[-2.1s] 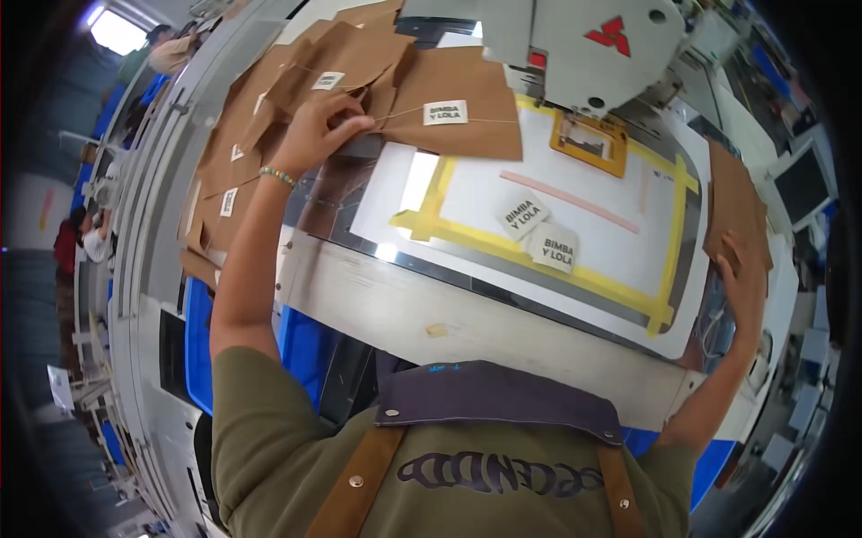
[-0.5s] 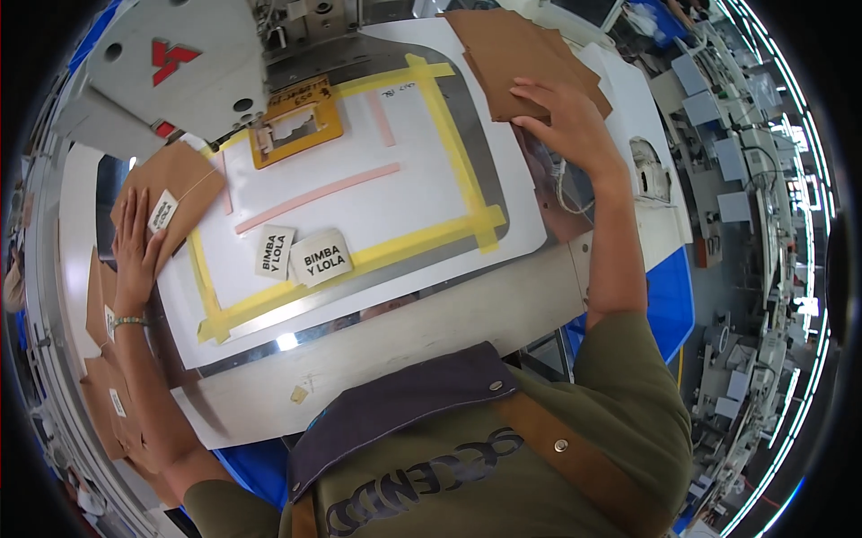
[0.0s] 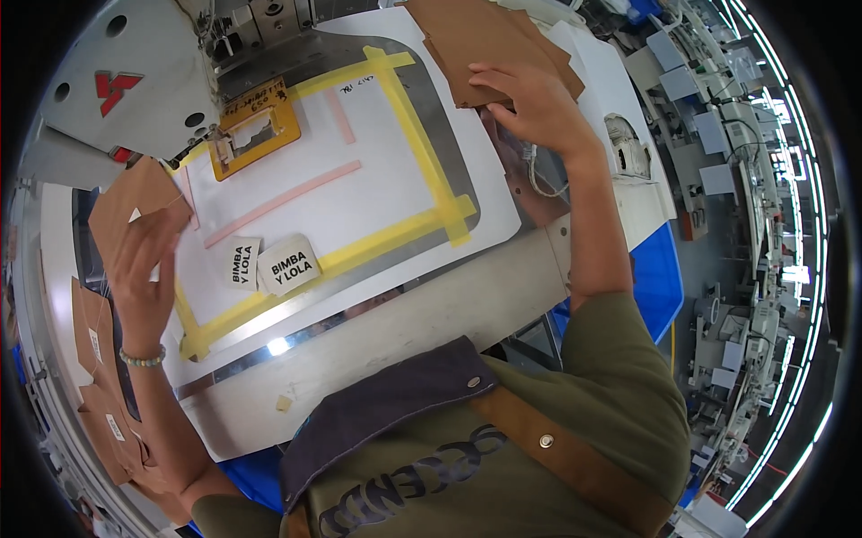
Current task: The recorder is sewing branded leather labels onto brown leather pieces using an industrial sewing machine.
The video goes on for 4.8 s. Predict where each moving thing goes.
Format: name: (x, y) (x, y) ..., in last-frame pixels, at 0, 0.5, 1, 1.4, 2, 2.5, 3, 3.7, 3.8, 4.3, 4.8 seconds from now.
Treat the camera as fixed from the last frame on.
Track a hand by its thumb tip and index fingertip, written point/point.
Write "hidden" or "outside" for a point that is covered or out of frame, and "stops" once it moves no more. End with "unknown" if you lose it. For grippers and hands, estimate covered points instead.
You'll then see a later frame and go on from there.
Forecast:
brown leather panel: (482, 47) (472, 46) (440, 55) (389, 72) (383, 97) (286, 154) (241, 171) (244, 161) (243, 162) (252, 161) (256, 157)
left hand: (168, 237)/(169, 213) (325, 287)/(316, 208) (295, 212)/(297, 161) (325, 175)/(330, 146) (327, 167)/(329, 158) (269, 206)/(272, 201) (225, 224)/(229, 208) (235, 250)/(218, 206) (235, 255)/(220, 209) (231, 254)/(212, 204) (236, 258)/(222, 210)
right hand: (495, 103)/(480, 79) (493, 90)/(490, 84) (402, 99)/(393, 92) (360, 155)/(350, 142) (445, 42)/(450, 60) (533, 7)/(549, 2) (363, 180)/(354, 174) (351, 194)/(323, 140) (356, 194)/(330, 140) (354, 200)/(329, 137) (358, 203)/(332, 151)

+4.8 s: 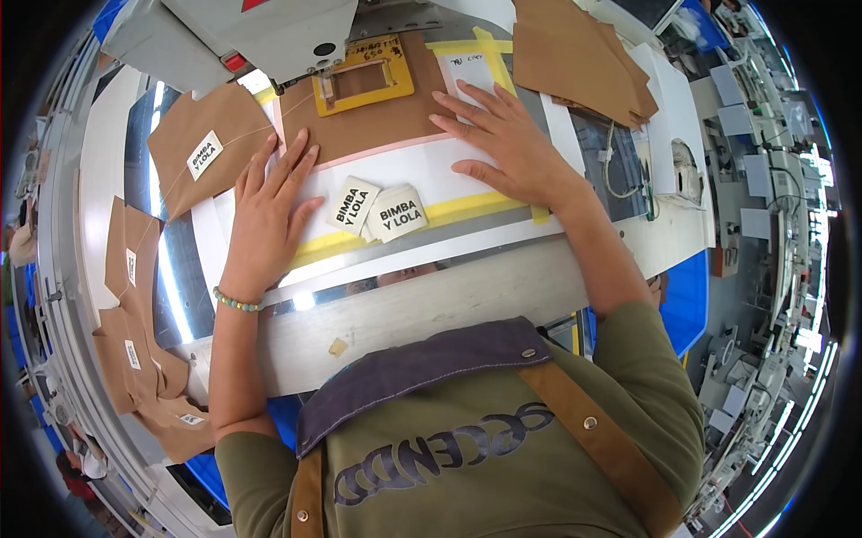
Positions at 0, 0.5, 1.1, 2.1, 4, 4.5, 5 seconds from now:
white BIMBA Y LOLA label: (353, 206) (353, 206) (353, 206) (353, 206) (345, 207) (329, 197) (340, 182)
left hand: (317, 198)/(312, 148) (290, 193)/(287, 149) (312, 206)/(309, 157) (303, 205)/(310, 157) unknown
right hand: (453, 169)/(435, 116) (456, 171)/(435, 120) (459, 171)/(439, 121) (456, 164)/(438, 123) (383, 205)/(364, 197) (378, 200)/(358, 198) (366, 168)/(347, 163)

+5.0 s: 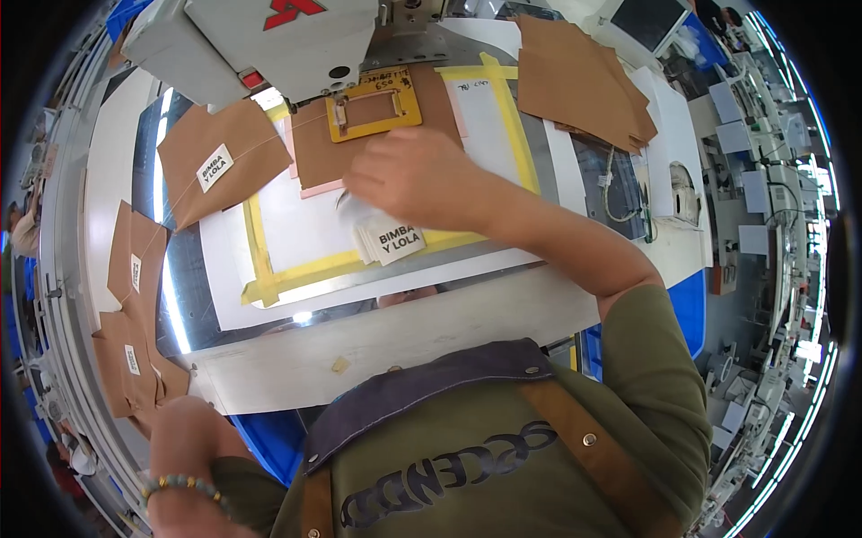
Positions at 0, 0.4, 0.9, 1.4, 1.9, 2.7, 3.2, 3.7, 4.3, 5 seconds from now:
white BIMBA Y LOLA label: (357, 204) (371, 111) (373, 108) (372, 110) (368, 112) (364, 93) (198, 175) stops
right hand: (377, 191)/(359, 185) (402, 131)/(386, 119) (406, 152)/(403, 116) (396, 151)/(386, 121) (378, 145)/(367, 124) (370, 129)/(363, 110) (458, 90)/(451, 70) (481, 71)/(475, 60) (487, 73)/(480, 65) (489, 77)/(482, 67)

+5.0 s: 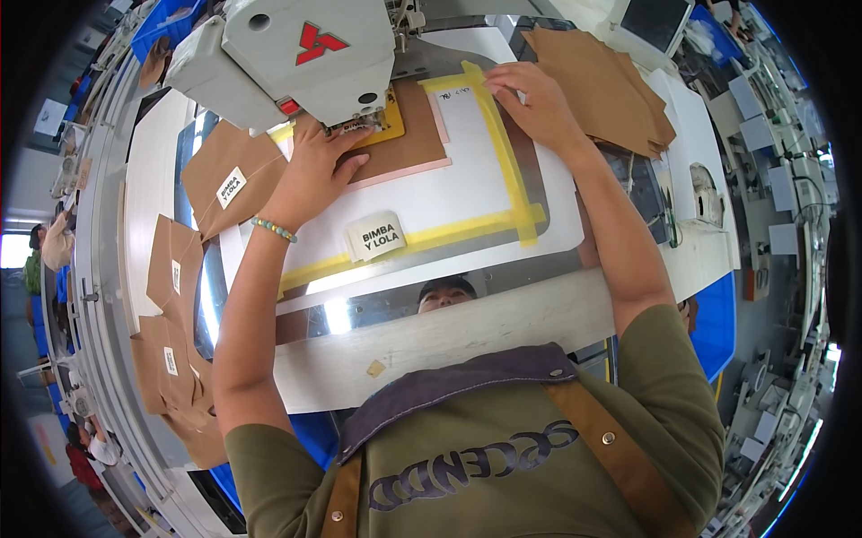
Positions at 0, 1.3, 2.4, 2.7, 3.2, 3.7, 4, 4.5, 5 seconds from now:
brown leather panel: (377, 137) (402, 144) (227, 189) stops
brown leather panel: (601, 89) (592, 81) (412, 143) (399, 143) (393, 144) (391, 148) (389, 147) (374, 152) (374, 152)
white BIMBA Y LOLA label: (380, 237) (380, 237) (380, 237) (380, 237) (380, 237) (380, 237) (380, 237) (402, 245) (395, 183)
left hand: (359, 157)/(367, 130) (330, 177)/(337, 167) (359, 229)/(368, 178) (354, 227)/(354, 173) (343, 239)/(336, 182) (336, 228)/(335, 182) (342, 233)/(345, 194) (337, 231)/(340, 190) (336, 225)/(342, 191)
right hand: (496, 89)/(488, 80) (560, 124)/(550, 105) (448, 173)/(438, 145) (478, 197)/(467, 145) (487, 193)/(471, 136) (485, 210)/(466, 158) (490, 208)/(468, 161) (429, 259)/(420, 245) (415, 175)/(412, 171)

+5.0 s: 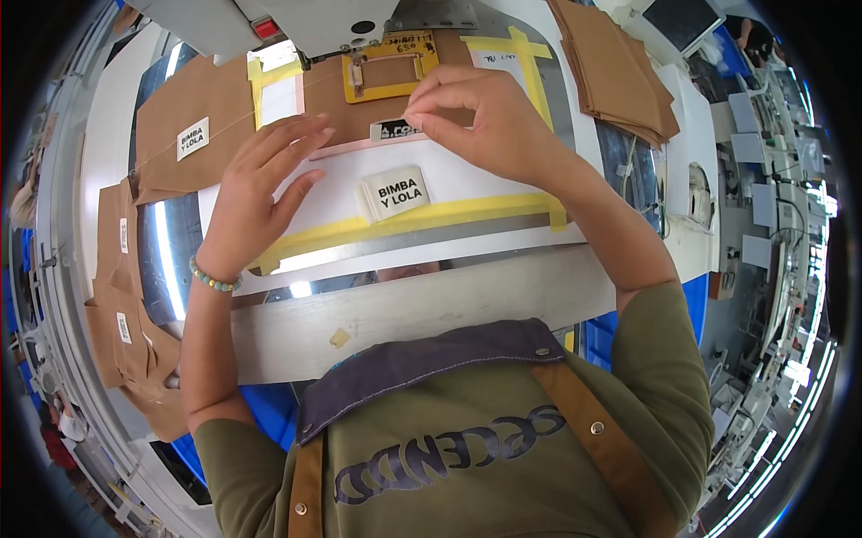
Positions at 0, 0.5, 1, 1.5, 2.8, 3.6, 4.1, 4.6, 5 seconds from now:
white BIMBA Y LOLA label: (396, 129) (389, 75) (385, 70) (387, 69) (390, 49) (356, 53) stops
left hand: (316, 174)/(327, 135) (367, 146)/(382, 98) (367, 134)/(372, 81) (386, 230)/(421, 189) (327, 175)/(344, 143) (341, 111)/(358, 87) (341, 110)/(361, 90) (342, 106)/(361, 81) (333, 98)/(345, 65)
right hand: (416, 124)/(412, 119) (414, 96)/(399, 84) (424, 109)/(417, 82) (416, 90)/(382, 86) (413, 77)/(387, 66) (531, 39)/(524, 26) (529, 41)/(521, 31) (524, 43)/(517, 35) (512, 47)/(505, 36)

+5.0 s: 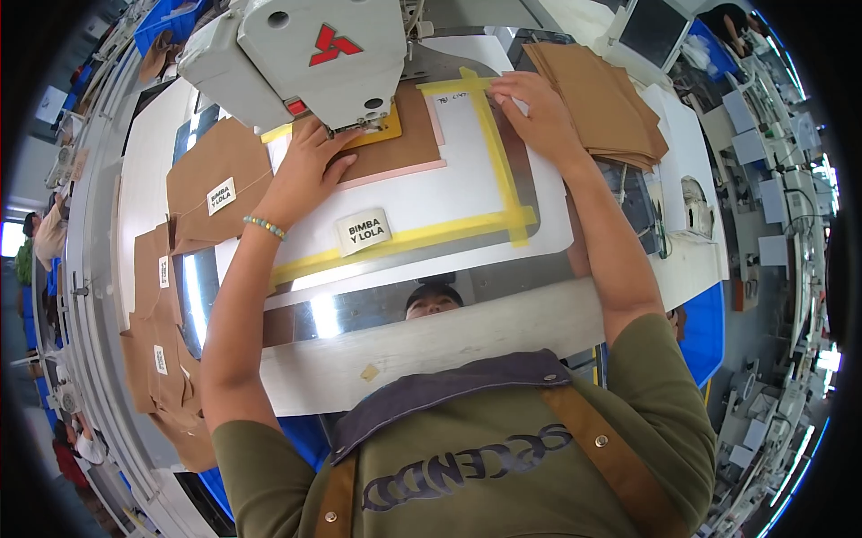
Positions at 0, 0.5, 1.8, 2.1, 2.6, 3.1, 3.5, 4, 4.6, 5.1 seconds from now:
brown leather panel: (372, 139) (365, 145) (239, 175) (249, 175) stops
white BIMBA Y LOLA label: (360, 125) (360, 125) (243, 179) (253, 178) stops
left hand: (351, 160)/(359, 130) (304, 190)/(304, 151) (181, 221)/(191, 193) (239, 211)/(250, 191) (283, 223)/(292, 210) (294, 225)/(301, 214) (310, 247)/(323, 235) unknown
right hand: (500, 99)/(493, 89) (431, 162)/(440, 152) (592, 141)/(591, 129) (603, 131)/(598, 125) (601, 134)/(598, 131) (592, 141)/(592, 131) (590, 134)/(589, 130) (582, 137)/(590, 136) (574, 131)/(580, 129) (607, 113)/(599, 114)

